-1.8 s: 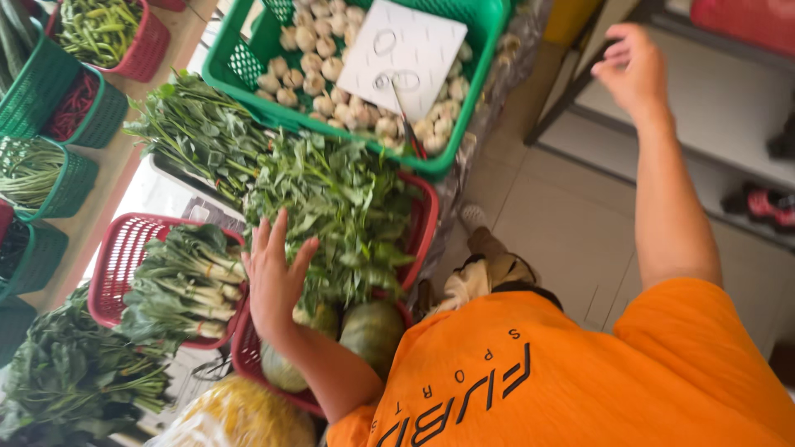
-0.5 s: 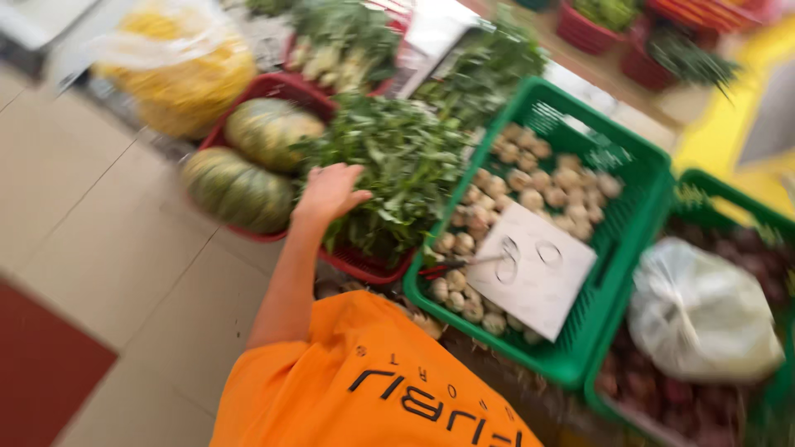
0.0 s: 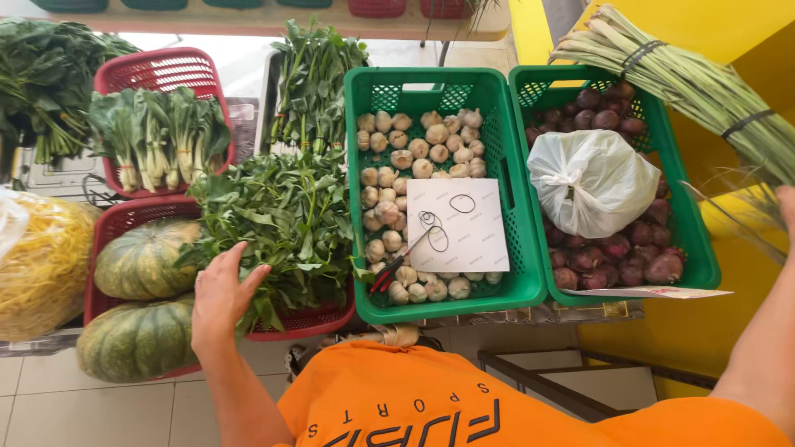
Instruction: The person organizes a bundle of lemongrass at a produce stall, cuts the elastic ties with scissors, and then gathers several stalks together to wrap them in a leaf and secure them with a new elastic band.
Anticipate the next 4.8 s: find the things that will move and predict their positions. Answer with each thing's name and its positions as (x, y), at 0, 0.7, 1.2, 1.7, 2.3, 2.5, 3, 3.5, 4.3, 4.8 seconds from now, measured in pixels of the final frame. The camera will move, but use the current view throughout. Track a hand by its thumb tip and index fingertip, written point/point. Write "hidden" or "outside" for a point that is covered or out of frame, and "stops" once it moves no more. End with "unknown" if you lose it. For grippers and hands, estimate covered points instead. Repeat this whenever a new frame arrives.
bundle of lemongrass: (696, 93) outside (171, 183) (66, 274) (73, 283) (119, 256) (248, 223) (289, 234) (272, 260) (268, 270)
left hand: (266, 266)/(241, 243) (244, 216)/(100, 156) (130, 259)/(53, 245) (91, 306)/(61, 279) (84, 297)/(64, 268) (150, 274)/(145, 256) (284, 242)/(284, 231) (352, 263)/(355, 253) (336, 288)/(331, 282) (333, 310)/(325, 300)
right hand: (708, 172)/(790, 157) (468, 48)/outside (226, 87)/outside unknown

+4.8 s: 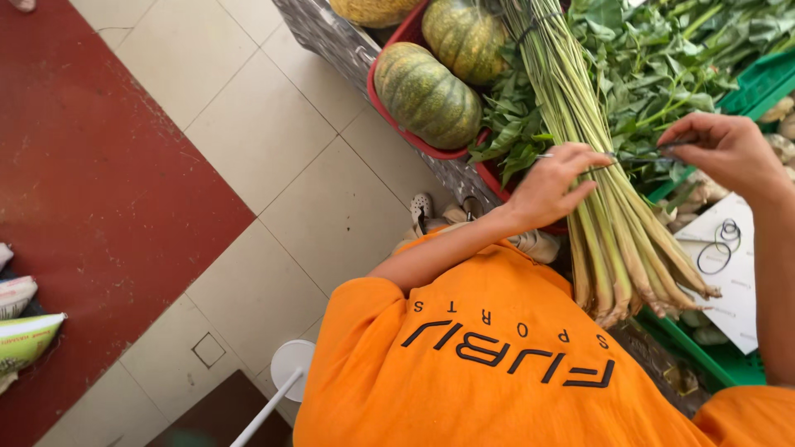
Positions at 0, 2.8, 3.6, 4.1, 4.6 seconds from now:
bundle of lemongrass: (569, 99) (744, 363) outside outside outside
left hand: (594, 187)/(596, 173) (531, 193)/(554, 189) (769, 268)/outside (756, 284)/(765, 283) (746, 283)/(742, 278)
right hand: (670, 159)/(661, 150) (776, 345)/outside (784, 315)/outside (697, 276)/(692, 273) outside

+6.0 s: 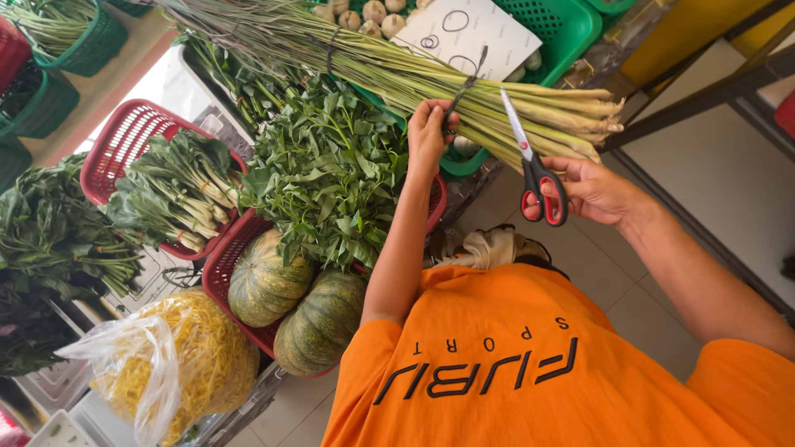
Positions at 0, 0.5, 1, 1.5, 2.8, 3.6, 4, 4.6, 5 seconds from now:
bundle of lemongrass: (379, 68) (395, 62) (396, 67) (440, 38) (437, 39) (405, 18) outside outside (388, 3)
red and black scissors: (532, 164) (576, 108) (525, 127) (549, 42) (431, 15) outside outside outside outside
left hand: (439, 106)/(449, 105) (470, 114)/(465, 110) (473, 111)/(476, 113) (430, 78)/(430, 72) (380, 20)/(377, 24) (287, 31)/(281, 34) outside/(247, 0) outside outside
right hand: (550, 185)/(534, 173) (591, 132)/(565, 130) (537, 135)/(527, 149) (565, 62)/(550, 60) (443, 24)/(449, 28) outside outside outside outside

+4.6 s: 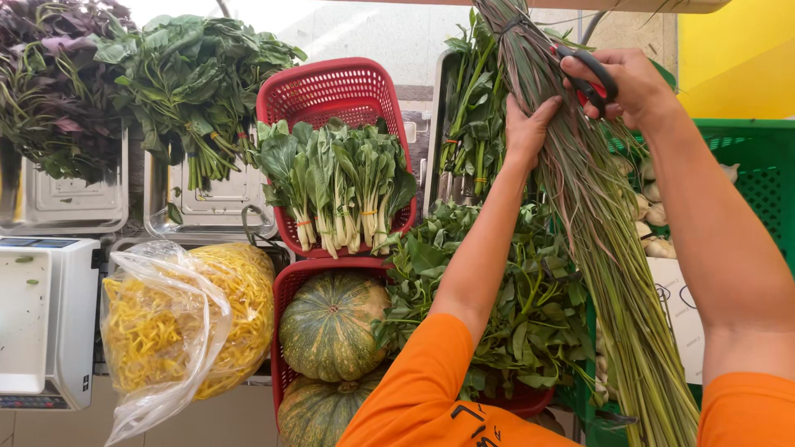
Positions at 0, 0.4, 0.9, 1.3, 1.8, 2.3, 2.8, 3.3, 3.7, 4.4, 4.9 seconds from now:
bundle of lemongrass: (602, 236) (599, 239) (597, 242) (601, 245) (602, 222) (600, 223) (580, 258) (580, 258) (558, 280) (516, 274) (511, 267)
red and black scissors: (571, 62) (554, 57) (555, 58) (558, 64) (566, 47) (562, 46) (645, 73) (779, 329) (691, 331) (659, 334) (675, 326)
left hand: (557, 99)/(523, 88) (561, 108)/(533, 80) (563, 109)/(534, 81) (565, 111)/(537, 84) outside (530, 3)/outside (468, 7)/(442, 8) (649, 237)/(639, 199) outside outside outside
right hand: (570, 63)/(574, 82) (551, 66)/(559, 85) (550, 68)/(560, 87) (552, 77)/(566, 96) (566, 57)/(568, 79) (556, 56)/(564, 77) (632, 102)/(656, 70) (760, 326)/(782, 329) (686, 355)/(705, 346) (661, 361)/(654, 348) outside

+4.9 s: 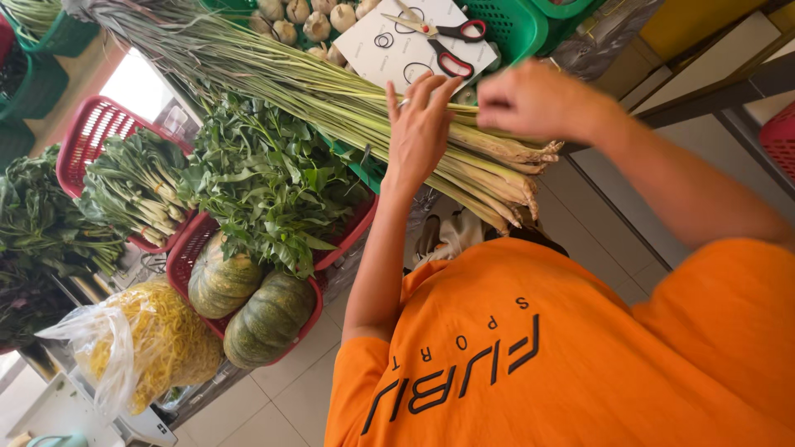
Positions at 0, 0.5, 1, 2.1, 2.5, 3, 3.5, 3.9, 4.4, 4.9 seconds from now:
bundle of lemongrass: (329, 97) (430, 84) (389, 83) (353, 43) (360, 59) (367, 57) (379, 47) (359, 11) (347, 11) (343, 10)
red and black scissors: (437, 35) (437, 35) (437, 35) (437, 35) (437, 35) outside outside outside outside outside
left hand: (447, 112)/(455, 87) (383, 97)/(373, 77) (389, 77)/(376, 74) outside outside outside outside outside stops
right hand: (481, 123)/(495, 113) (511, 90)/(518, 78) (494, 174)/(480, 151) (434, 134)/(420, 74) (424, 138)/(410, 78) (462, 3)/outside outside outside outside outside

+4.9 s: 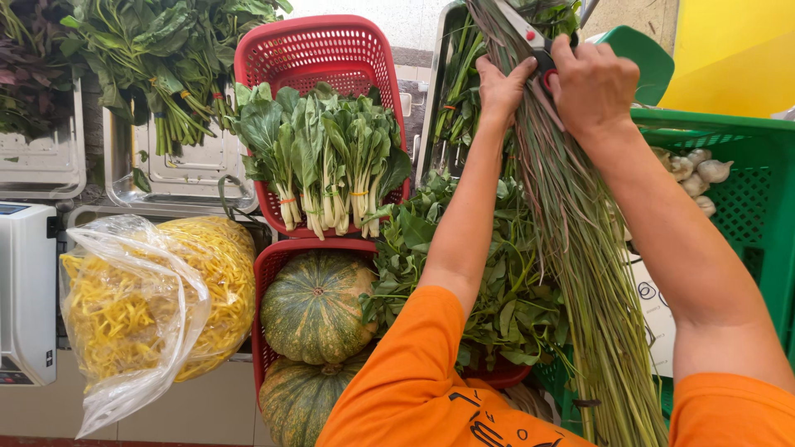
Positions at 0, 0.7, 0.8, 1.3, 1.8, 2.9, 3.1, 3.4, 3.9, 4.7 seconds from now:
bundle of lemongrass: (584, 230) (568, 242) (564, 232) (583, 253) (578, 237) (508, 268) (508, 268) (525, 308) (532, 345) (562, 338)
red and black scissors: (537, 43) (721, 141) (751, 161) (707, 284) (671, 255) (597, 232) stops
left hand: (533, 60)/(493, 54) (435, 110)/(449, 118) (432, 112)/(445, 118) (426, 101)/(437, 104) (423, 106)/(435, 110) (319, 146)/(221, 122) (384, 228)/(338, 200) outside outside outside
right hand: (554, 76)/(564, 46) (701, 189)/(739, 177) (722, 207)/(760, 202) (705, 304)/(741, 309) (668, 288)/(698, 290) (688, 408)/(700, 394) outside outside outside outside

